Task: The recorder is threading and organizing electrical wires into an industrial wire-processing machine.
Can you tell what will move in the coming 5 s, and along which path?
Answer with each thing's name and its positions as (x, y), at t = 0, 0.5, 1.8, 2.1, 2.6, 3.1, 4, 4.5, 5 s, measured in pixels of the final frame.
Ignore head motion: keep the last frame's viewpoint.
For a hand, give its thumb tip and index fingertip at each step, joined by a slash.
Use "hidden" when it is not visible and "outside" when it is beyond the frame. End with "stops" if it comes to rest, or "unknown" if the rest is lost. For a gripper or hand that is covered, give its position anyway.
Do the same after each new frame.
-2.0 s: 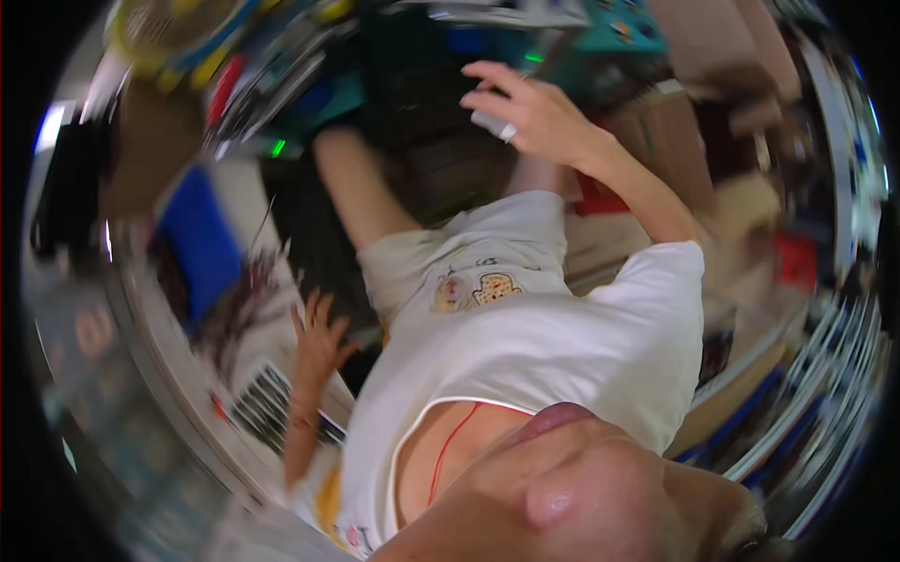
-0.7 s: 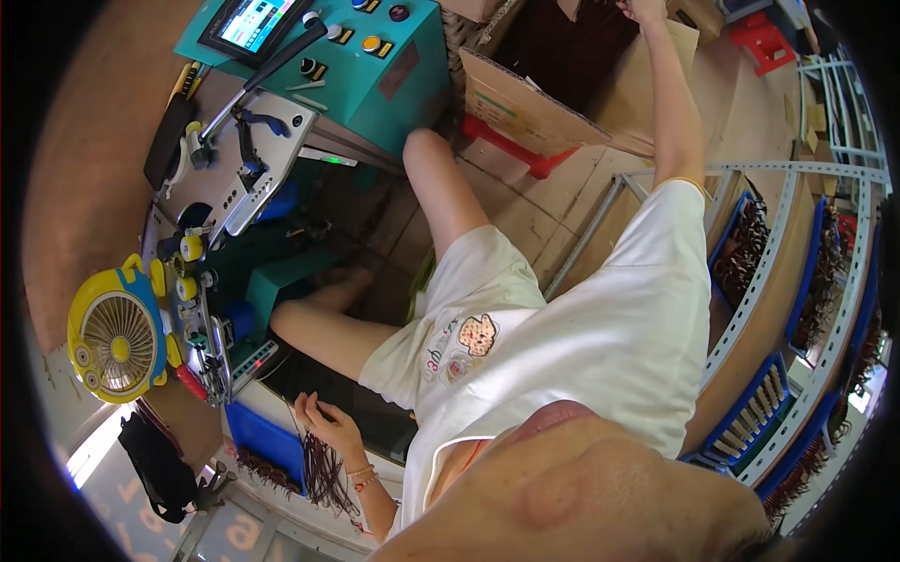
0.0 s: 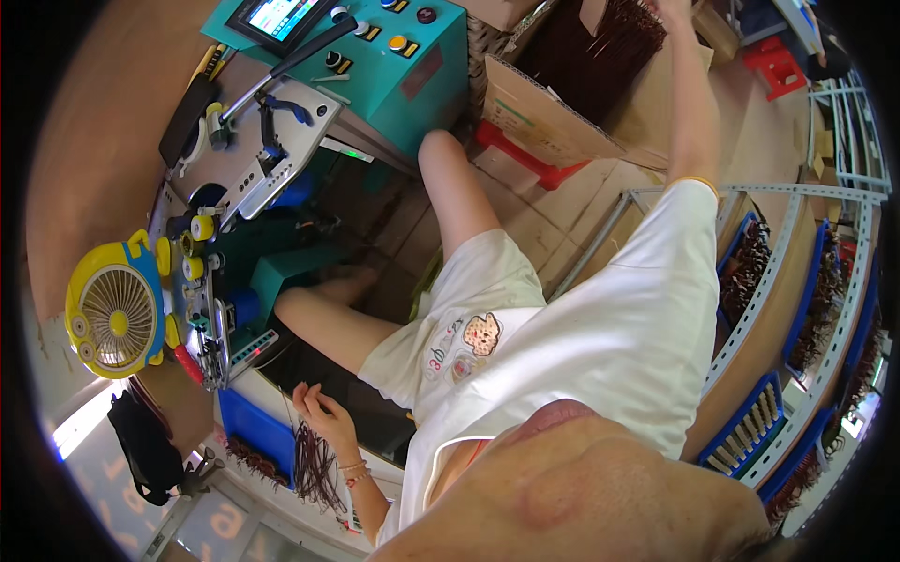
dark red copper wire with silver tips: hidden outside (250, 346) (235, 334) (166, 270) (192, 251) (230, 227) (238, 247) (284, 320)
green ring core with copper windings: hidden hidden (167, 325) (167, 325) hidden hidden (192, 235) stops
left hand: (318, 404)/(316, 397) (274, 320)/(255, 309) (252, 355)/(298, 352) (252, 339)/(276, 340) (153, 279)/(153, 277) (161, 277)/(153, 268) (255, 220)/(254, 208) (255, 246)/(267, 237) (228, 301)/(242, 290)

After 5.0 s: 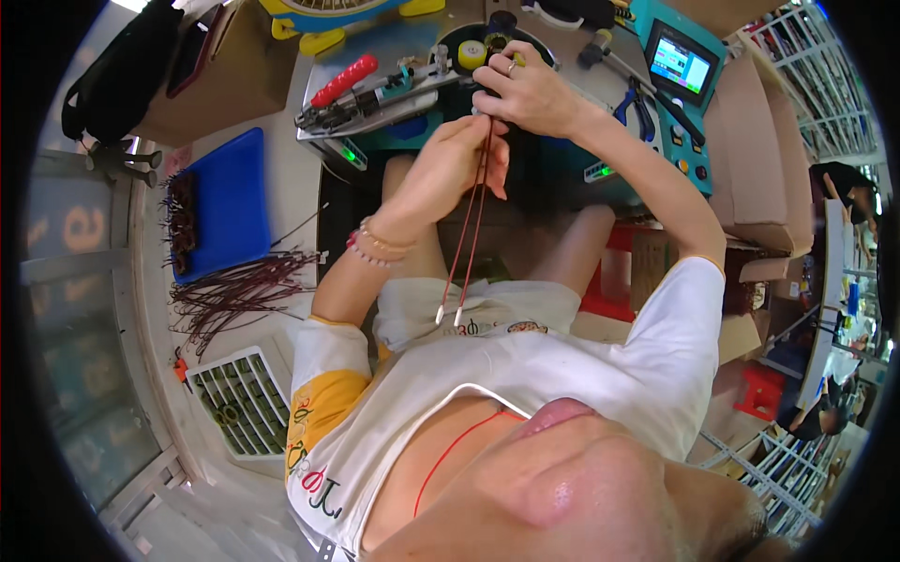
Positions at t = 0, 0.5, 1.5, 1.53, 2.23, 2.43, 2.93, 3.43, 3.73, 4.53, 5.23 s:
dark red copper wire with silver tips: (481, 183) (509, 9) (509, 4) (502, 2) (485, 121) (501, 128) (503, 129) (518, 147) (515, 123) (525, 95) (511, 109)
left hand: (487, 115)/(502, 127) (498, 65)/(477, 35) (507, 67)/(491, 44) (506, 67)/(491, 44) (498, 58)/(481, 41) (504, 60)/(486, 43) (477, 142)/(475, 123) (510, 112)/(516, 113) (493, 125)/(501, 115) (508, 105)/(507, 103) (462, 95)/(489, 85)
right hand: (496, 102)/(493, 97) (500, 23)/(490, 20) outside outside (517, 59)/(502, 64) outside (548, 70)/(511, 27) (507, 3)/(503, 1) (498, 13)/(486, 19) (523, 12)/(518, 7) (552, 57)/(523, 28)

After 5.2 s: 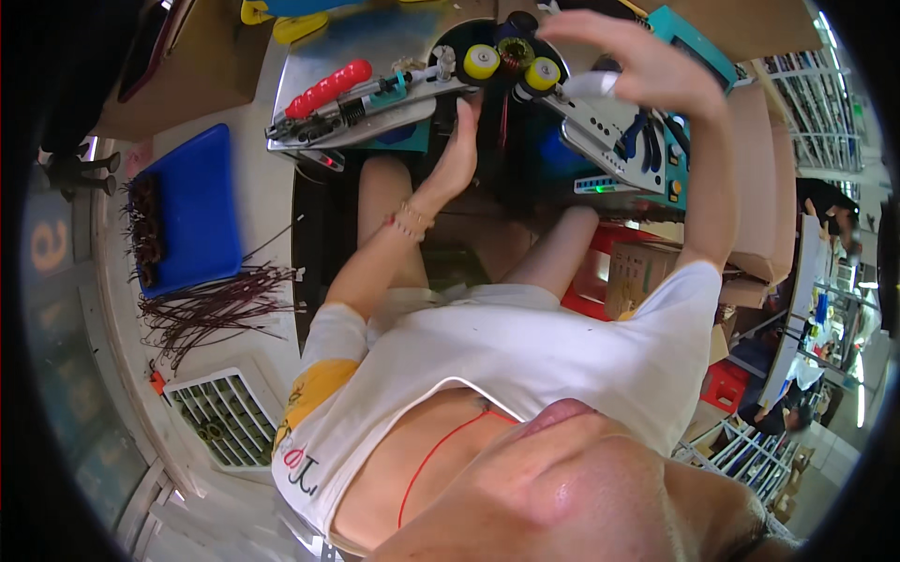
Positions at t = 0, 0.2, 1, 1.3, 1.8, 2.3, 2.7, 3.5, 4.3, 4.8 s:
dark red copper wire with silver tips: (503, 119) (498, 122) (485, 124) (480, 128) (459, 151) (497, 127) (501, 116) (496, 119) (508, 98) (486, 117)
red ribbed lever handle: (328, 89) (328, 89) (215, 116) (265, 94) (322, 95) stops
left hand: (452, 103)/(479, 88) (436, 97)/(524, 124) (200, 55)/(218, 115) (306, 28)/(304, 70) (396, 181)/(428, 182) (474, 148)/(488, 140) (487, 129)/(491, 111) (474, 149)/(473, 118) (501, 135)/(515, 115) (487, 124)/(477, 81)
right hand: (564, 77)/(535, 39) (573, 124)/(543, 101) (529, 76)/(505, 52) (517, 69)/(506, 52) (479, 137)/(467, 131) (512, 30)/(494, 8) (543, 3)/outside (566, 57)/(531, 29) (514, 19)/(498, 6) (547, 84)/(512, 66)

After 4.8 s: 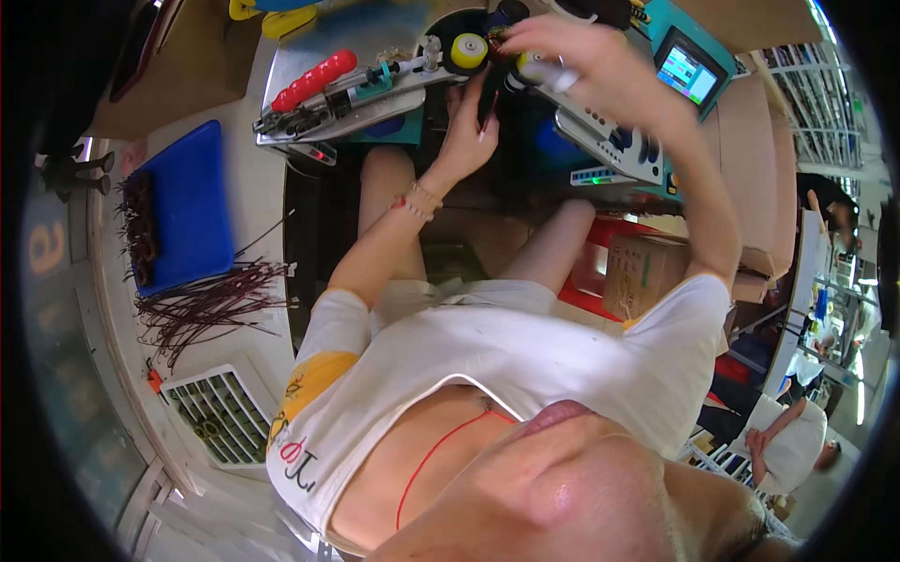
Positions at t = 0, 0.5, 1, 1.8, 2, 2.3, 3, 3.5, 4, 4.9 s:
dark red copper wire with silver tips: (489, 107) (509, 99) (503, 102) (511, 102) (518, 104) (510, 104) (497, 108) (499, 77) (502, 36) (463, 48)
red ribbed lever handle: (314, 80) (314, 80) (314, 80) (314, 80) (314, 80) (314, 80) (314, 80) (314, 80) (314, 80) (305, 48)
green ring core with copper windings: (502, 45) (502, 45) (502, 45) (502, 45) (502, 45) (502, 45) (502, 45) (502, 43) (501, 41) (465, 38)
left hand: (490, 114)/(481, 71) (519, 128)/(517, 97) (481, 136)/(487, 105) (528, 167)/(524, 132) (514, 164)/(515, 136) (490, 124)/(490, 79) (497, 113)/(509, 85) (474, 115)/(466, 85) (515, 53)/(465, 9) outside
right hand: (551, 74)/(515, 54) (521, 18)/(509, 3) (528, 28)/(500, 5) (504, 19)/(492, 9) (511, 25)/(488, 12) (577, 14)/outside (576, 103)/(558, 82) (530, 57)/(522, 38) (507, 18)/(496, 3) (478, 59)/(457, 45)

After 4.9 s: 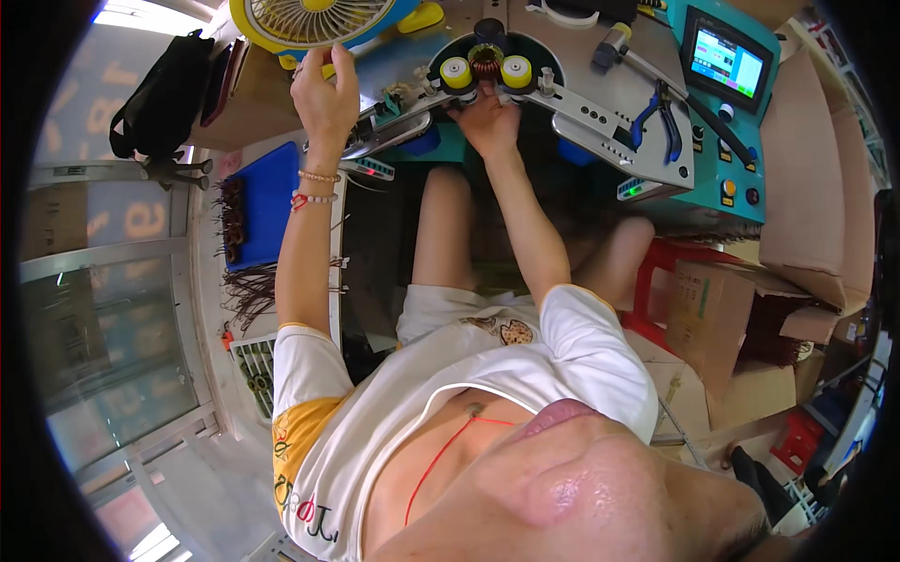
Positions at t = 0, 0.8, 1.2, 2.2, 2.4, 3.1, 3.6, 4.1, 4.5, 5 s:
red ribbed lever handle: (326, 93) (342, 104) (356, 99) (328, 123) stops
left hand: (343, 47)/(341, 50) (365, 29)/(360, 41) (394, 24)/(391, 37) (250, 295)/(254, 312) (250, 299)/(253, 312) (228, 302)/(230, 300) (199, 301)/(198, 297) (246, 266)/(243, 264) (267, 231)/(262, 229) (180, 362)/(182, 365)
right hand: (503, 79)/(479, 68) (554, 76)/(538, 70) (583, 65)/(566, 55) (616, 165)/(606, 163) (620, 167)/(609, 167) (632, 191)/(622, 189) (623, 189)/(612, 189) (625, 199)/(615, 201) (591, 182)/(582, 186) (568, 190)/(561, 197)

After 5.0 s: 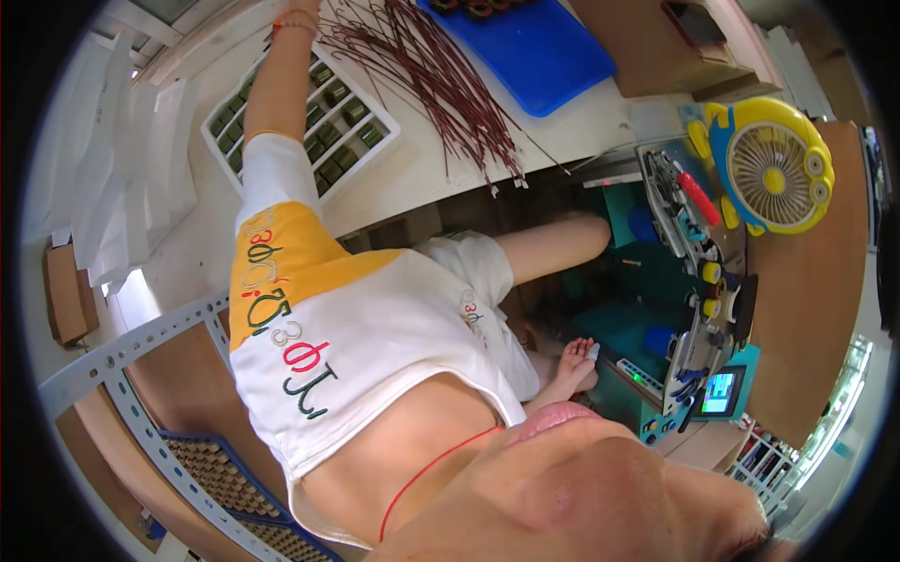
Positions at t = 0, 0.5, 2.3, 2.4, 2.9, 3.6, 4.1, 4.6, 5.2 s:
dark red copper wire: hidden hidden (753, 322) (753, 323) (759, 306) (699, 320) (678, 319) (743, 328) (704, 322)
left hand: outside (754, 264)/(747, 271) (746, 322)/(752, 317) (745, 324)/(747, 319) (717, 317)/(724, 314) (683, 323)/(688, 312) (651, 323)/(642, 331) (656, 321)/(650, 342) (642, 326)/(644, 326)
right hand: (599, 345)/(590, 339) (712, 362)/(730, 339) unknown

